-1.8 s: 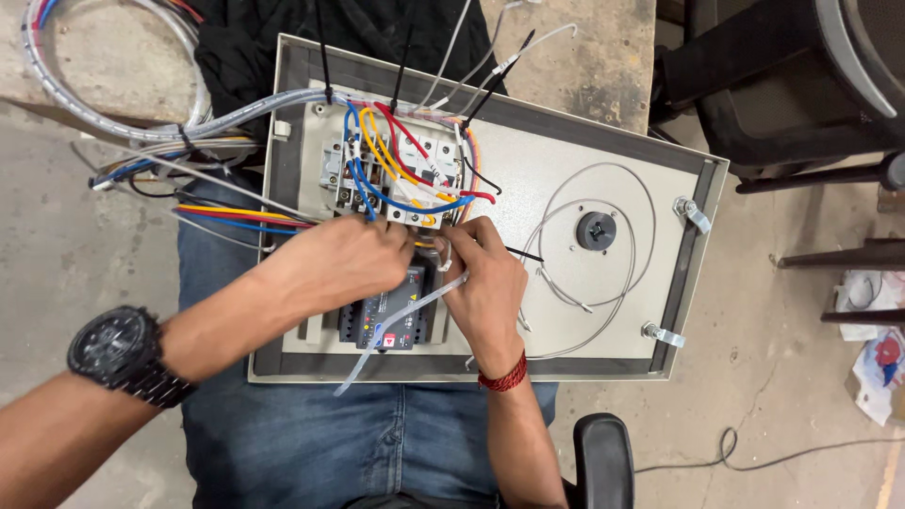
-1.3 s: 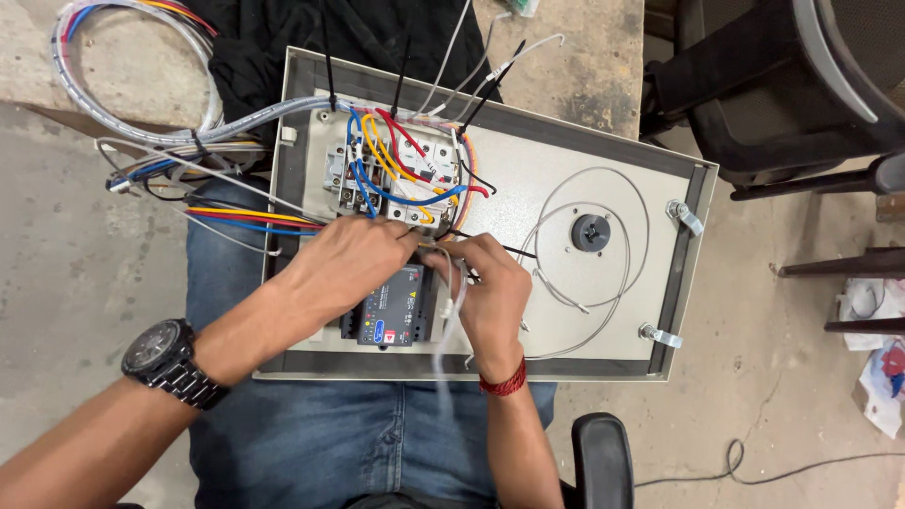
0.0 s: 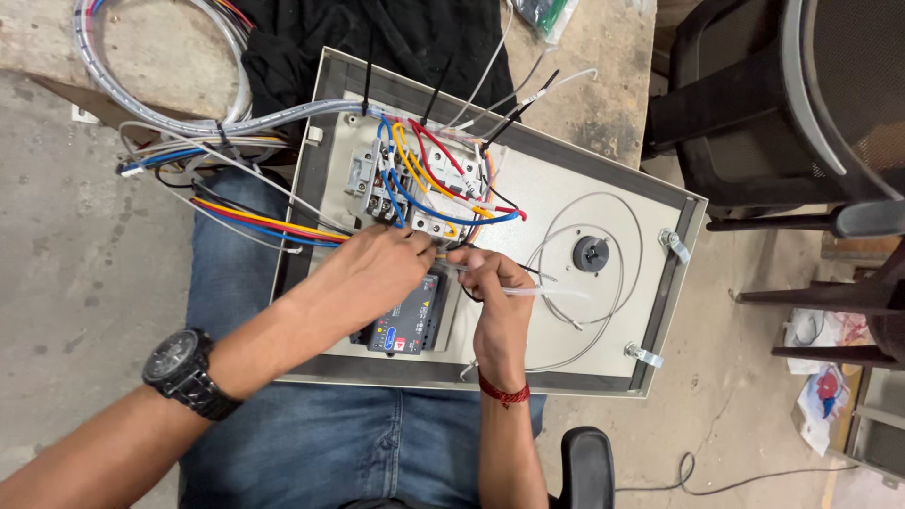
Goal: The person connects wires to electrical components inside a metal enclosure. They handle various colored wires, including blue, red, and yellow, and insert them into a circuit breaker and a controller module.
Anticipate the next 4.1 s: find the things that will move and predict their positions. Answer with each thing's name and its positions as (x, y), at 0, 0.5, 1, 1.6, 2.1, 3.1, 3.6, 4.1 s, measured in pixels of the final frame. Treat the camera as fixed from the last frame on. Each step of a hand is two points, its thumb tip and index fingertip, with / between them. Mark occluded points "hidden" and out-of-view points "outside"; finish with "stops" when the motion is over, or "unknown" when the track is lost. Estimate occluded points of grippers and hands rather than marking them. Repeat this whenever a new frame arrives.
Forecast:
translucent spiral cable wrap: (526, 291) (500, 255) (473, 196) (494, 201) (477, 216) (456, 237) (457, 262) (448, 327)
right hand: (473, 258)/(469, 284) (453, 271)/(454, 251) (435, 268)/(449, 257) (462, 257)/(465, 253) (444, 275)/(442, 261) (447, 271)/(460, 268) (452, 266)/(449, 254) (443, 249)/(458, 239)

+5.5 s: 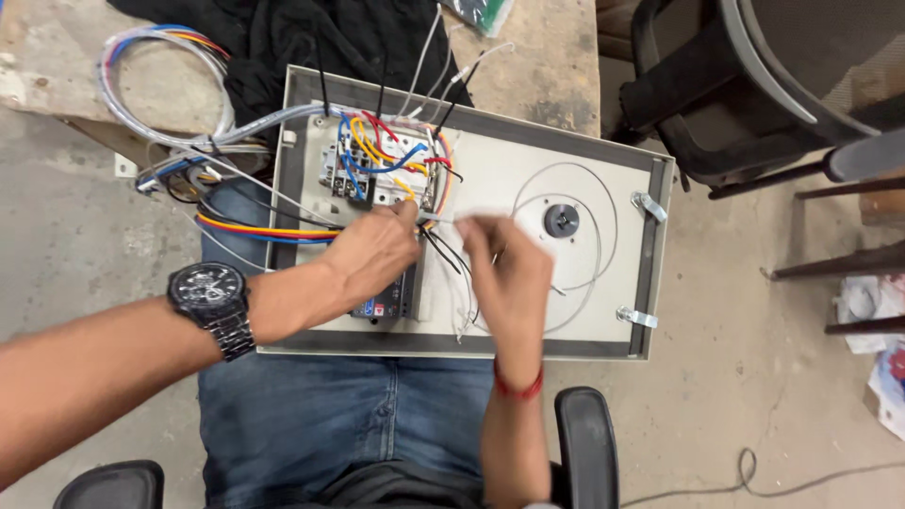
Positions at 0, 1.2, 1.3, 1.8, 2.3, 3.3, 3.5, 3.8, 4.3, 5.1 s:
translucent spiral cable wrap: (438, 219) (407, 262) (410, 271) (530, 421) (313, 187) (339, 328) (380, 301) (341, 270) (381, 260) (402, 228)
red, yellow and blue wire bundle: (269, 233) (253, 222) (260, 219) (261, 222) (248, 221) (250, 214) (251, 214) (248, 213) (254, 209) (259, 242)
left hand: (391, 247)/(383, 244) (396, 251)/(390, 225) (385, 248)/(384, 235) (364, 244)/(391, 234) (368, 246)/(387, 235) (355, 240)/(368, 232) (354, 240)/(368, 232) (361, 239)/(375, 227) (356, 249)/(383, 226) (367, 252)/(368, 238)
right hand: (465, 220)/(468, 219) (415, 257)/(405, 259) (424, 262)/(415, 264) (533, 342)/(518, 392) (412, 228)/(398, 226) (399, 253)/(394, 233) (410, 246)/(399, 234) (397, 220)/(399, 210) (402, 222)/(424, 208) (385, 294)/(401, 273)

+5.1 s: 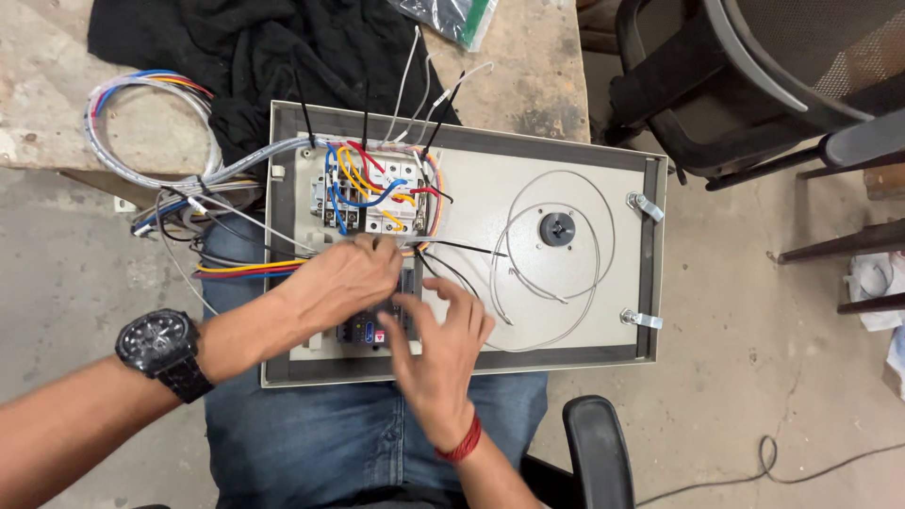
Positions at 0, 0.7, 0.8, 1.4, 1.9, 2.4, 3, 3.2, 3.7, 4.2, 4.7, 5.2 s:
translucent spiral cable wrap: (402, 242) (393, 255) (392, 256) (394, 267) (390, 266) (390, 264) (383, 284) (396, 304) (333, 363) (303, 330) stops
red, yellow and blue wire bundle: (260, 269) (257, 254) (257, 255) (252, 253) (251, 258) (250, 253) (250, 254) (254, 246) (253, 234) stops
left hand: (368, 269)/(368, 255) (375, 256)/(381, 247) (376, 254)/(385, 242) (375, 252)/(386, 246) (379, 251)/(386, 242) (383, 247)/(387, 243) (384, 254)/(387, 245) (379, 257)/(385, 248) (359, 259)/(374, 237) (357, 257)/(377, 238) stops
right hand: (387, 314)/(401, 293) (383, 265)/(385, 274) (381, 268)/(385, 279) (403, 270)/(409, 269) (373, 273)/(392, 281) (396, 264)/(391, 265) (398, 273)/(396, 278) (432, 321)/(413, 324) (447, 338)/(441, 323) (420, 234)/(420, 226) (410, 239)/(414, 234) (408, 240)/(412, 229)

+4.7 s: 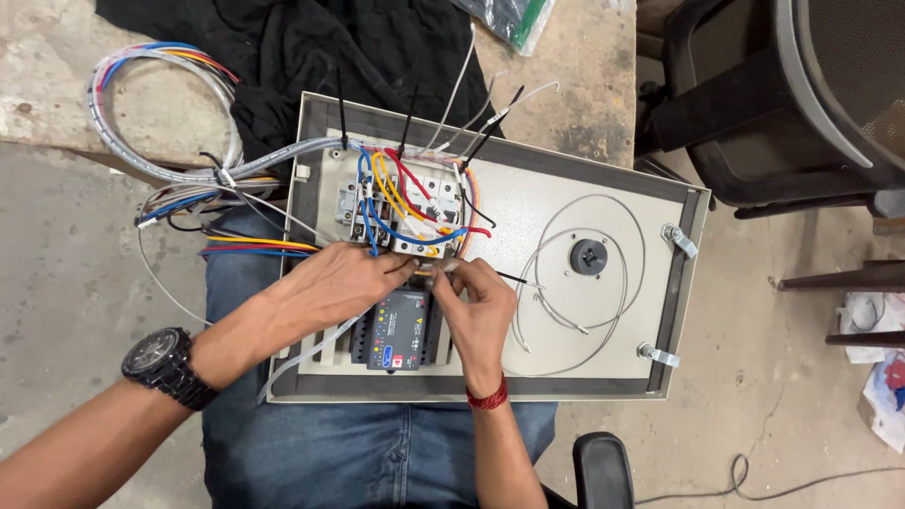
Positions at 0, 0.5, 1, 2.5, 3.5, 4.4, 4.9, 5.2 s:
translucent spiral cable wrap: (314, 349) (315, 355) (319, 348) (326, 332) (320, 333) (350, 360) (287, 360) (301, 369)
red, yellow and blue wire bundle: (269, 246) (266, 247) (266, 248) (266, 253) (258, 248) (247, 249) (251, 254) (264, 246)
left hand: (378, 278)/(409, 260) (378, 279)/(406, 258) (372, 282)/(411, 258) (382, 275)/(406, 266) (374, 273)/(401, 259) (368, 279)/(388, 267) (354, 287)/(381, 273) (370, 278)/(397, 259)
right hand: (439, 268)/(443, 262) (438, 271)/(443, 259) (438, 280)/(436, 266) (438, 276)/(423, 259) (424, 278)/(432, 270) (424, 271)/(427, 267) stops

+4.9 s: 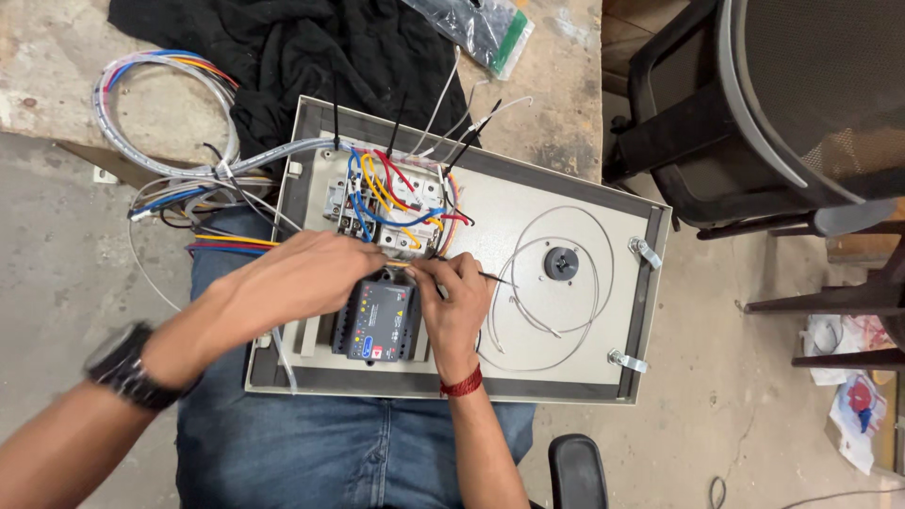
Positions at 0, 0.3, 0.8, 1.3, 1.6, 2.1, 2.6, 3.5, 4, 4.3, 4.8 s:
translucent spiral cable wrap: (280, 345) (291, 361) (287, 305) (288, 305) (292, 370) hidden hidden (349, 297) (273, 287) stops
thin grey wire: (590, 321) (590, 321) (590, 321) (590, 321) (590, 321) (590, 321) (590, 321) (590, 321) (586, 313) (740, 175) (681, 423)
red, yellow and blue wire bundle: (247, 245) (260, 240) (256, 247) (253, 246) (253, 249) (272, 243) stops
left hand: (346, 280)/(372, 268) (361, 273)/(388, 256) (380, 269)/(386, 265) (378, 267)/(386, 265) (366, 269)/(379, 268) (319, 300)/(310, 277) (295, 289)/(296, 276) (332, 268)/(333, 248) (458, 355)/(468, 344) (695, 323)/(734, 212) outside/(476, 432)
right hand: (411, 269)/(418, 261) (411, 267)/(418, 259) (412, 269)/(417, 257) (412, 280)/(420, 264) (414, 282)/(416, 269) (433, 338)/(434, 331) (432, 354)/(433, 345) (486, 364)/(477, 344) (558, 298)/(560, 295) (847, 243)/(850, 246) outside

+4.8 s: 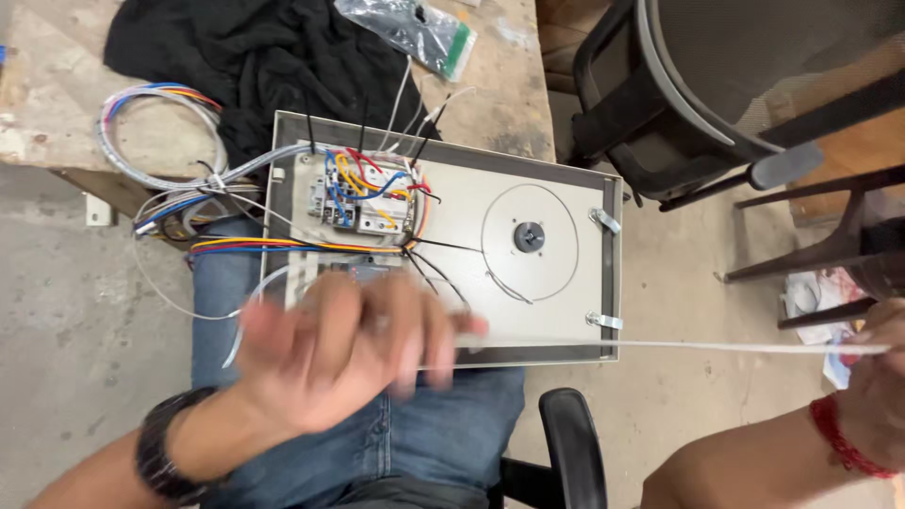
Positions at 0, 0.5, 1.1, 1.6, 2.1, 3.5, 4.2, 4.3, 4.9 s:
thin grey wire: (636, 344) (344, 427) (300, 416) (293, 427) (454, 291) (542, 254) stops
thin grey wire: (534, 184) (534, 184) (534, 184) (534, 184) (534, 184) (572, 173) (601, 350) (520, 373) (202, 280)
left hand: (330, 341)/(424, 278) (265, 314)/(272, 313) (378, 315)/(389, 297) (373, 325)/(388, 315) (391, 399)/(407, 385) (512, 316)/(517, 293) (335, 441)/(386, 390) (177, 480)/(248, 418) (368, 283)/(365, 268)
right hand: (876, 298)/(869, 291) (570, 311)/(546, 300) (419, 311)/(419, 295) (418, 315)/(423, 295) (627, 208)/(618, 210) (642, 155)/(647, 130) (823, 230)/(805, 230) (754, 250)/(738, 256) (389, 262)/(372, 261)

